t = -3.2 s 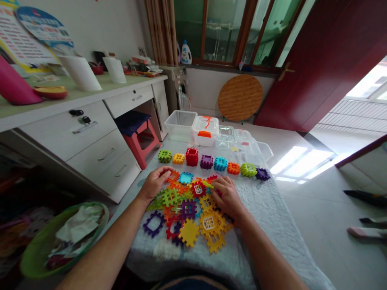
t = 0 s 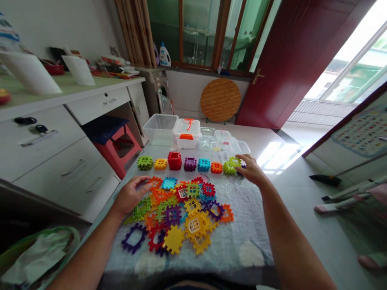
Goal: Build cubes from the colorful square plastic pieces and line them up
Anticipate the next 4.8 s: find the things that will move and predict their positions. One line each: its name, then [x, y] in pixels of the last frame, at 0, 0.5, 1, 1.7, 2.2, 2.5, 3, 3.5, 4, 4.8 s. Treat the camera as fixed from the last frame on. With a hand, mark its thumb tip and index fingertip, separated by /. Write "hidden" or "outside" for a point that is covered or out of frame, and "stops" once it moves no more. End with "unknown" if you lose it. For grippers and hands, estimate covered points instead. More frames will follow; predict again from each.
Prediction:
lime green window tile: [193, 190] [193, 190] [193, 190] [193, 190] [186, 191] [188, 192] [173, 179] [145, 157] stops
left hand: [151, 183]/[150, 180] [153, 186]/[151, 182] [152, 186]/[151, 182] [149, 185]/[149, 181] [186, 200]/[189, 187] [185, 198]/[186, 192] [171, 187]/[176, 176] [141, 163]/[148, 155] [142, 169]/[150, 158] [162, 188]/[170, 183]
right hand: [236, 167]/[234, 157] [234, 170]/[230, 162] [235, 169]/[232, 161] [190, 198]/[187, 185] [214, 176]/[212, 172] [211, 183]/[210, 181] [205, 191]/[207, 182] [205, 188]/[207, 183] [205, 188]/[207, 184] [208, 183]/[208, 183]

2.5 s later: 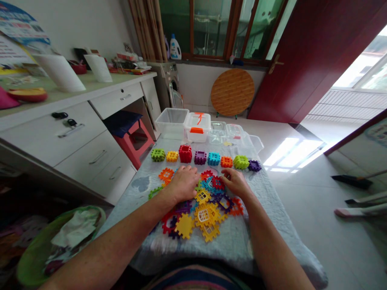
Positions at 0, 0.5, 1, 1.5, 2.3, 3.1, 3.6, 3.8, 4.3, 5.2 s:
lime green window tile: [198, 184] [184, 171] [158, 150] stops
red lattice tile: [218, 183] [219, 181] [219, 181] [220, 181] [218, 182] [219, 183] [220, 180] [218, 181] [216, 180] [203, 185]
light blue solid tile: [181, 174] [181, 174] [181, 174] [181, 174] [181, 174] [182, 173] [185, 172] [186, 169] stops
left hand: [195, 190]/[197, 184] [183, 178]/[187, 168] [154, 155]/[161, 148] [156, 161]/[162, 151] [174, 179]/[181, 175] [175, 175]/[179, 174] [177, 176]/[182, 172] [177, 176]/[180, 173] [192, 187]/[193, 180] [197, 196]/[203, 176]
right hand: [220, 177]/[220, 175] [215, 184]/[216, 176] [215, 182]/[217, 177] [215, 182]/[217, 177] [218, 177]/[218, 177] [222, 181]/[219, 180] [220, 182]/[221, 180] [217, 186]/[219, 182] [215, 187]/[215, 177] [207, 185]/[208, 172]

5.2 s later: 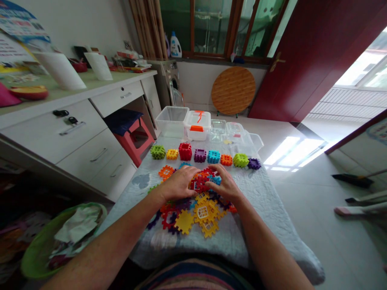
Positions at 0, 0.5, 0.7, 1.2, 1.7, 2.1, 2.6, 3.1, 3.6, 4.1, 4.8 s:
red tile with white window: [194, 184] hidden hidden hidden hidden [184, 145] stops
red lattice tile: [203, 182] [204, 181] [198, 183] [200, 184] [198, 181] [186, 147] [187, 147] hidden hidden hidden hidden
light blue solid tile: [184, 165] [184, 165] [184, 165] [184, 165] [184, 165] [184, 165] [184, 165] [184, 165] [187, 166] [193, 172] [190, 180]
light blue tile with white window: [212, 183] [212, 183] [212, 183] [212, 183] [212, 183] [212, 183] [212, 183] [212, 183] [212, 183] [212, 182] [214, 174]
left hand: [196, 193]/[202, 173] [204, 189]/[208, 175] [199, 190]/[203, 174] [200, 192]/[201, 181] [198, 190]/[199, 178] [183, 151]/[186, 143] [184, 151]/[188, 145] [183, 148]/[184, 143] [185, 169]/[183, 163] [184, 172]/[190, 170] [186, 182]/[190, 174]
right hand: [206, 182]/[208, 169] [217, 172]/[216, 168] [217, 173]/[216, 169] [219, 173]/[217, 169] [219, 173]/[217, 169] [219, 173]/[218, 170] [219, 174]/[217, 171] [219, 175]/[217, 171] [217, 178]/[215, 175] [211, 187]/[212, 178] [217, 176]/[214, 175]

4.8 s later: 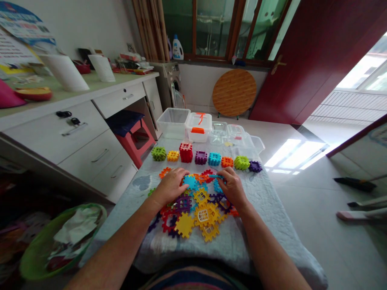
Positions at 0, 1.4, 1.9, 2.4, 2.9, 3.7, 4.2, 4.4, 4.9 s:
light blue solid tile: [191, 183] [198, 187] stops
light blue tile with white window: [215, 176] [207, 187] [206, 187] [206, 188] [215, 168] [217, 155] stops
left hand: [186, 185]/[190, 176] [170, 173]/[169, 170] [170, 174]/[170, 171] [169, 174]/[170, 172] [169, 174]/[170, 172] [169, 175]/[170, 172] [169, 175]/[169, 171] [166, 172]/[166, 168] [166, 173]/[166, 167]
right hand: [218, 178]/[215, 178] [207, 194]/[206, 182] [206, 194]/[204, 182] [206, 195]/[205, 186] [216, 175]/[215, 164] [216, 162]/[215, 151] [218, 181]/[216, 176] [209, 184]/[212, 175] [215, 183]/[213, 174]

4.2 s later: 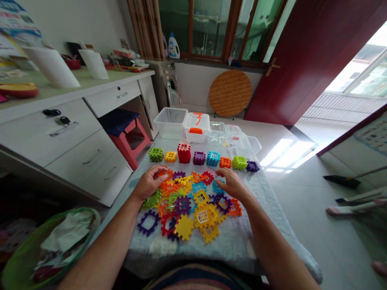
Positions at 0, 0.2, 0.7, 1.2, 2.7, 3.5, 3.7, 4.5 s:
yellow four-pane window tile: [201, 198] [201, 198] [201, 198] [201, 198] [201, 198] [201, 198] [206, 193] [205, 186]
yellow tile with white window: [203, 217] [203, 217] [203, 217] [203, 217] [203, 217] [205, 211] [205, 199] [207, 195]
orange frame tile: [165, 173] [166, 173] [164, 173] [169, 186] stops
yellow frame tile: [209, 232] [209, 232] [209, 232] [209, 232] [209, 232] [218, 219] [220, 216] [220, 212]
left hand: [167, 176]/[167, 172] [164, 173]/[165, 169] [164, 174]/[164, 168] [165, 172]/[168, 171] [178, 255]/[187, 206] [189, 230]/[191, 202] [190, 226]/[190, 201] [199, 204]/[203, 189]
right hand: [217, 181]/[215, 176] [208, 184]/[211, 176] [214, 183]/[212, 174] [216, 182]/[213, 178] [217, 181]/[214, 178] [209, 217]/[207, 210] [212, 197]/[213, 199] [212, 195]/[212, 191]

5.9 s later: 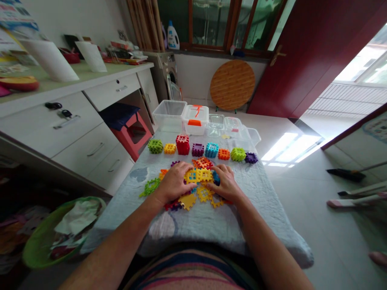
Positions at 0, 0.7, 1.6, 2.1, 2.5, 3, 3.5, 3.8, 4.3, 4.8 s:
yellow four-pane window tile: [192, 176] [197, 178] [186, 166] [170, 144] stops
left hand: [194, 183]/[195, 169] [199, 187]/[201, 173] [190, 175]/[189, 162] [168, 151]/[169, 141] [171, 154]/[172, 144] [168, 155]/[170, 149] [168, 154]/[172, 149] [183, 173]/[184, 167] [192, 172]/[192, 162] [203, 184]/[202, 180]
right hand: [207, 184]/[209, 170] [212, 180]/[210, 168] [220, 173]/[217, 167] [224, 170]/[221, 169] stops

